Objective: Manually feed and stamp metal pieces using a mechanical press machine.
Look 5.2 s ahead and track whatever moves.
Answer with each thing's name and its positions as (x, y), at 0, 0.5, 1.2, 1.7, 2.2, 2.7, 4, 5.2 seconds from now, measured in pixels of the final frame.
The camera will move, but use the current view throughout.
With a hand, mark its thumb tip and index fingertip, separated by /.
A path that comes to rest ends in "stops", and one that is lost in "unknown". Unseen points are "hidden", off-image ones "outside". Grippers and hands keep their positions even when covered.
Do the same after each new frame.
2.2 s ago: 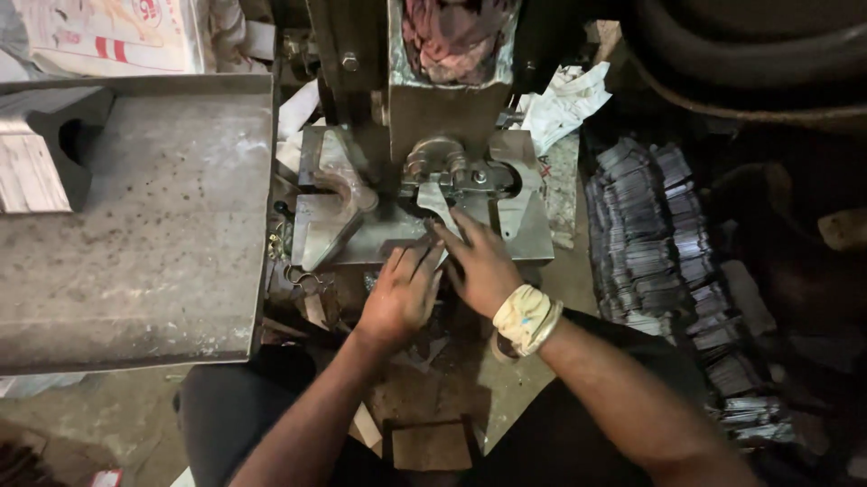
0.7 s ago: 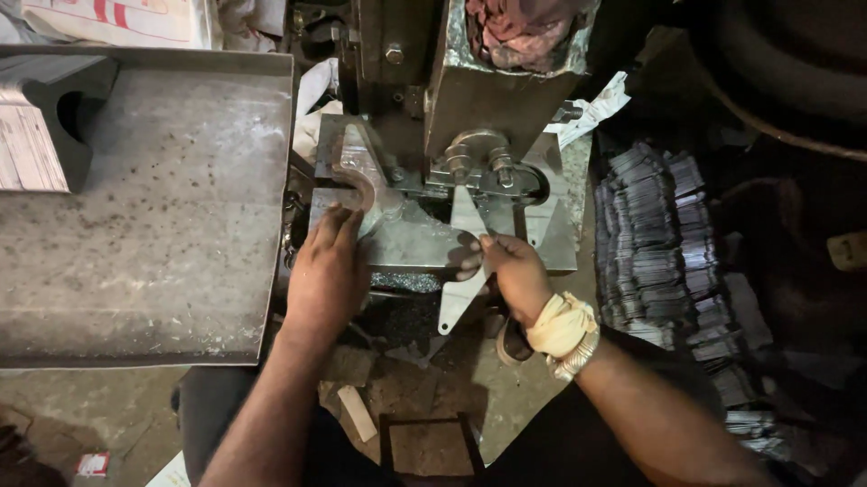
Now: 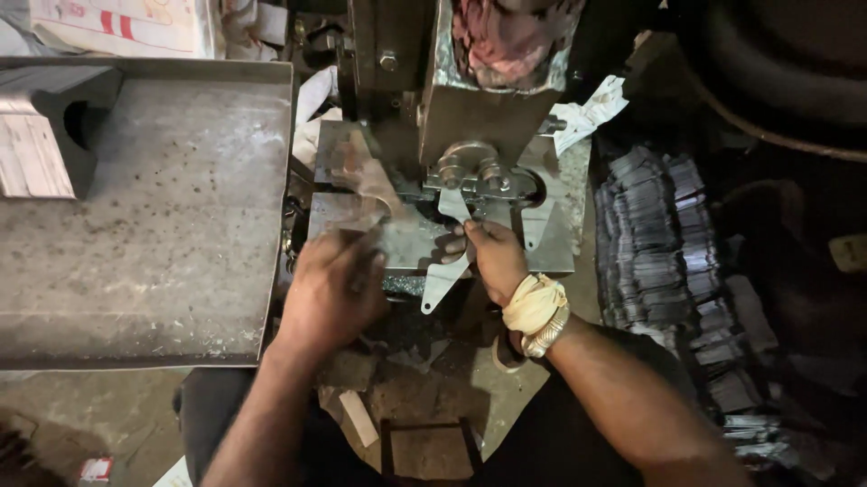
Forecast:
flat notched metal plate: (461, 246) (464, 253) (537, 187) (551, 205) (551, 205) (551, 205) hidden hidden
flat notched metal plate: (379, 200) (444, 266) (455, 230) (456, 233) (469, 264) (465, 250) (538, 205) (538, 205)
flat notched metal plate: hidden (370, 204) (370, 204) (370, 204) (370, 204) (370, 204) (452, 228) (452, 252)
left hand: (378, 259)/(377, 225) (432, 310)/(445, 273) (444, 287)/(449, 258) (449, 294)/(455, 261) (365, 252)/(356, 215) (367, 250)/(365, 219) (450, 283)/(452, 253) (351, 251)/(352, 216)
right hand: (469, 220)/(458, 229) (481, 239)/(475, 242) (543, 176)/(551, 171) (466, 278)/(451, 239) (474, 245)/(462, 254) (470, 224)/(458, 239) (549, 190)/(558, 174) (463, 225)/(450, 237)

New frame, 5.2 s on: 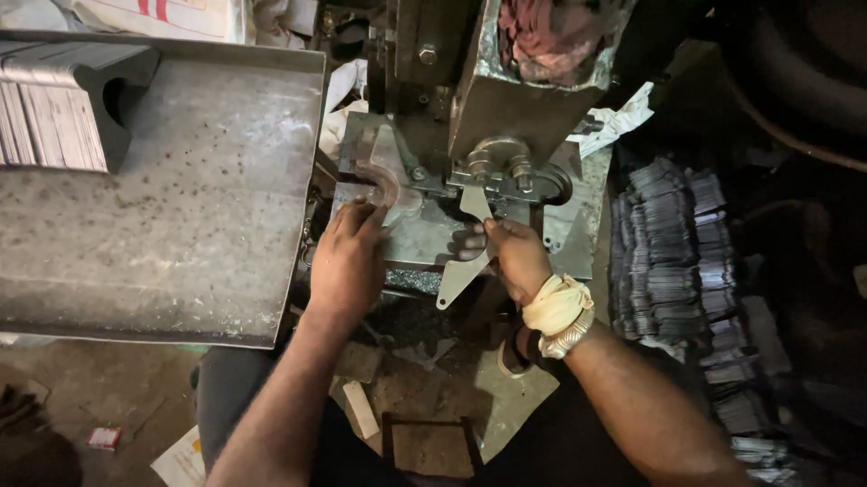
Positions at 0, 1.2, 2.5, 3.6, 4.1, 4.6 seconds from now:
flat notched metal plate: (477, 246) (561, 193) (577, 207) hidden hidden hidden
flat notched metal plate: (397, 192) (484, 223) (490, 251) (592, 200) stops
flat notched metal plate: hidden (401, 189) (401, 189) (484, 226) (488, 226) (480, 267)
left hand: (380, 239)/(384, 204) (466, 283)/(476, 254) (384, 241)/(383, 209) (467, 284)/(473, 249) (473, 276)/(476, 244) (469, 300)/(473, 264)
right hand: (490, 220)/(475, 232) (576, 174)/(583, 167) (492, 223)/(480, 232) (595, 190)/(596, 191) (563, 202)/(570, 190) (492, 285)/(481, 262)

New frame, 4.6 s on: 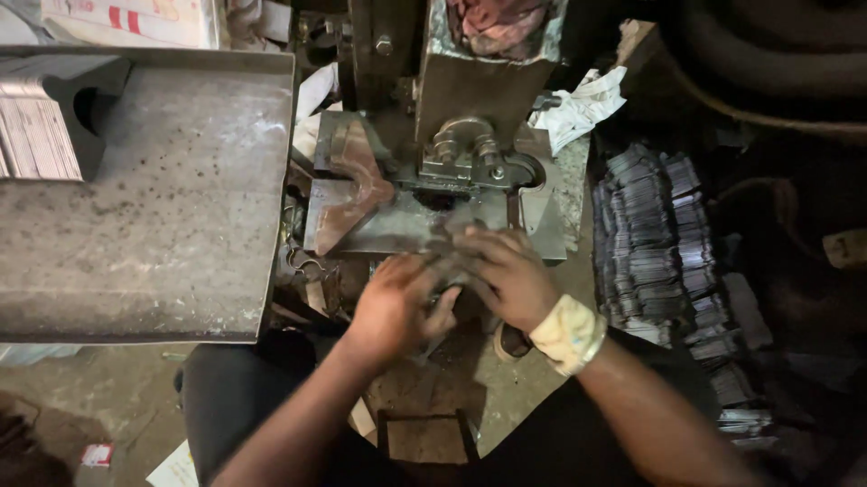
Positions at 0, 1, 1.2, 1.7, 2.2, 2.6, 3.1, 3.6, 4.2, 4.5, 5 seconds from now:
flat notched metal plate: (454, 257) (458, 262) (469, 253) (462, 241) (463, 239) (486, 258) (539, 183) (548, 194) stops
flat notched metal plate: (371, 188) (371, 188) (371, 188) (371, 188) (430, 231) (454, 235) (466, 220) (473, 227) (462, 252) (457, 240) (454, 239)
flat notched metal plate: hidden hidden hidden hidden (371, 193) (371, 193) (371, 193) (371, 193) (371, 193) (371, 193) (425, 250)
left hand: (447, 291)/(448, 256) (354, 243)/(359, 208) (354, 241)/(358, 209) (359, 233)/(363, 201) (407, 280)/(414, 254) (443, 280)/(450, 253) (451, 272)/(453, 244) (457, 274)/(460, 248) (364, 239)/(357, 208) (358, 241)/(358, 210) (416, 284)/(421, 261)
right hand: (470, 276)/(457, 254) (465, 243)/(453, 255) (478, 233)/(467, 244) (468, 212)/(460, 223) (468, 212)/(460, 220) (497, 234)/(496, 239) (547, 167)/(553, 165) (500, 246)/(484, 218) (475, 230)/(463, 245) (466, 215)/(456, 229) (467, 220)/(465, 227)

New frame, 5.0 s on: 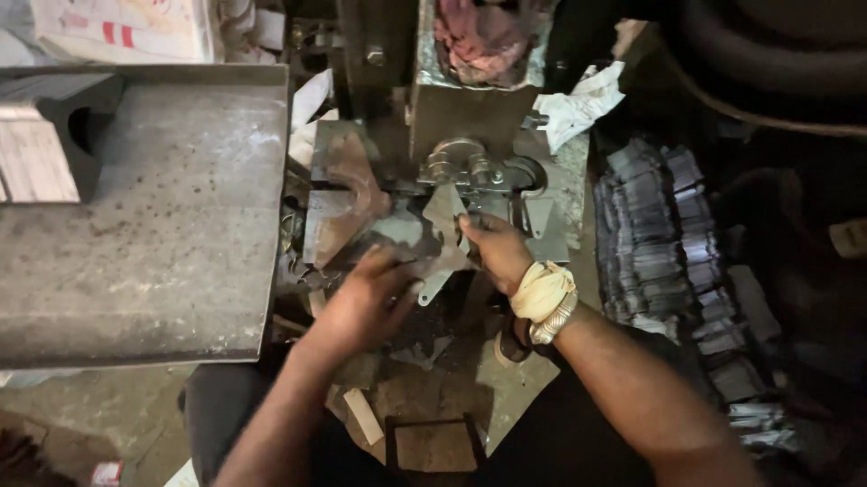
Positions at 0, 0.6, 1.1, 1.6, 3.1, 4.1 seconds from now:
flat notched metal plate: (451, 241) (545, 179) (564, 185) (564, 185) (564, 185) hidden
flat notched metal plate: (423, 252) (462, 226) (469, 225) (446, 282) (565, 207) (555, 185)
flat notched metal plate: (363, 198) (363, 198) (363, 198) (363, 198) (462, 228) (457, 228)
left hand: (414, 286)/(419, 263) (442, 293)/(453, 258) (452, 275)/(456, 253) (414, 286)/(415, 256) (441, 292)/(455, 263) (446, 295)/(455, 267)
right hand: (466, 221)/(464, 228) (558, 166)/(562, 164) (517, 219)/(513, 197) (470, 284)/(459, 274) (583, 203)/(578, 205) (468, 272)/(453, 236)

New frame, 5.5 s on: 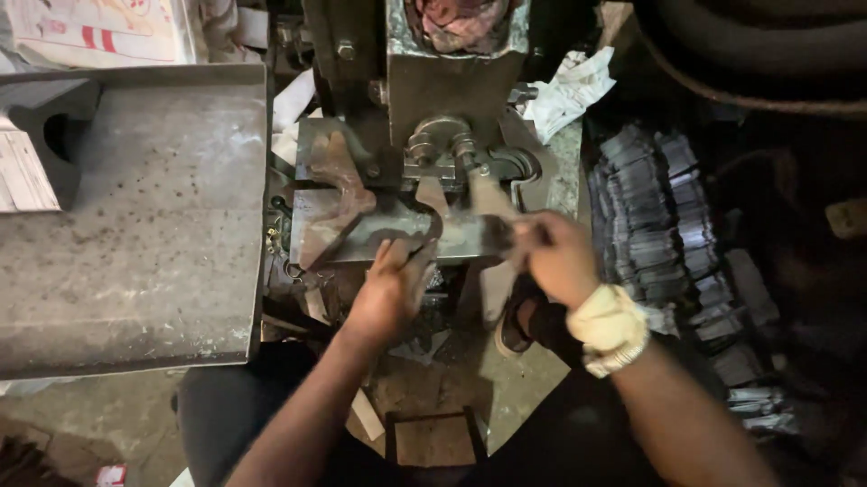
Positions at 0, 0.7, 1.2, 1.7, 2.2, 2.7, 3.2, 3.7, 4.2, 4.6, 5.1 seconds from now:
flat notched metal plate: (501, 241) (534, 173) (534, 173) (534, 173) (534, 173) (534, 173) hidden hidden hidden hidden hidden
flat notched metal plate: (440, 223) (446, 204) (448, 216) (448, 245) (443, 230) (490, 232) (527, 162) (518, 170) stops
flat notched metal plate: (351, 198) (351, 198) (351, 198) (351, 198) (351, 198) (426, 228) (442, 210) (450, 215) (453, 263) (449, 232) (450, 236)
left hand: (430, 272)/(435, 245) (427, 275)/(441, 237) (431, 286)/(444, 249) (340, 239)/(331, 203) (337, 244)/(338, 208) (394, 279)/(410, 248) (424, 269)/(439, 232) (439, 269)/(446, 237) (354, 249)/(344, 213) (339, 241)/(341, 209) (344, 253)/(356, 215)
right hand: (517, 225)/(517, 220) (572, 129)/(563, 140) (491, 228)/(493, 191) (462, 225)/(452, 235) (456, 207)/(444, 216) (508, 223)/(500, 225) (548, 144)/(549, 143) (502, 198)/(496, 176) (459, 250)/(447, 241) (457, 201)/(447, 216) (465, 219)/(460, 224)

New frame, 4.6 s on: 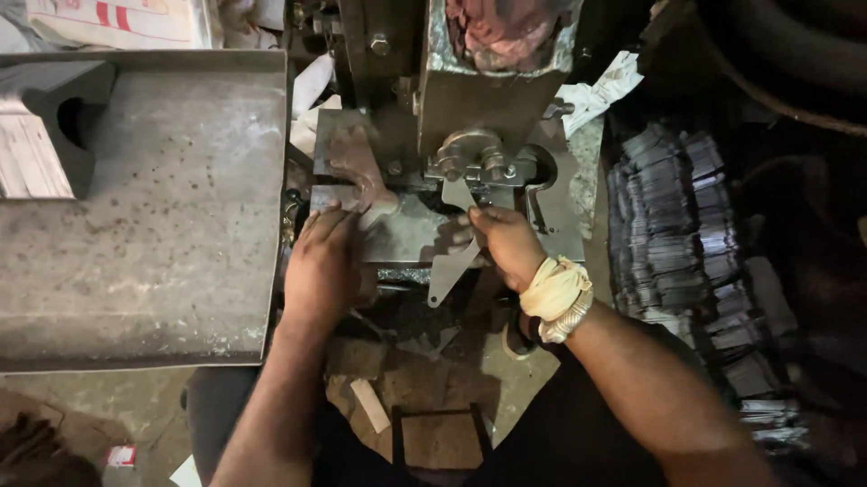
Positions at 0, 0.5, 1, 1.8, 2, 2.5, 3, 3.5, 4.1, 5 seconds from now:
flat notched metal plate: (465, 239) (466, 243) (565, 192) (538, 200) (538, 200) (538, 200) (538, 200) (538, 200) hidden hidden
flat notched metal plate: (373, 192) (370, 195) (460, 218) (454, 231) (431, 296) (449, 250) (444, 247) (559, 206) (545, 180) (545, 180)
flat notched metal plate: hidden hidden (360, 200) (360, 200) (360, 200) (360, 200) (416, 229) (459, 227) (457, 223) (463, 244)
left hand: (353, 244)/(357, 212) (359, 258)/(373, 219) (443, 277)/(460, 243) (448, 284)/(455, 253) (426, 302)/(421, 260) (340, 255)/(340, 219) (392, 284)/(396, 256) (447, 282)/(450, 252) (449, 279)/(453, 249) (352, 247)/(351, 214)
right hand: (474, 208)/(462, 222) (481, 227)/(475, 231) (583, 182)/(583, 181) (488, 263)/(462, 232) (460, 292)/(443, 277) (461, 218)/(448, 232) (464, 221)/(456, 230) (578, 196)/(577, 194) (535, 188)/(535, 178) (471, 217)/(461, 229)

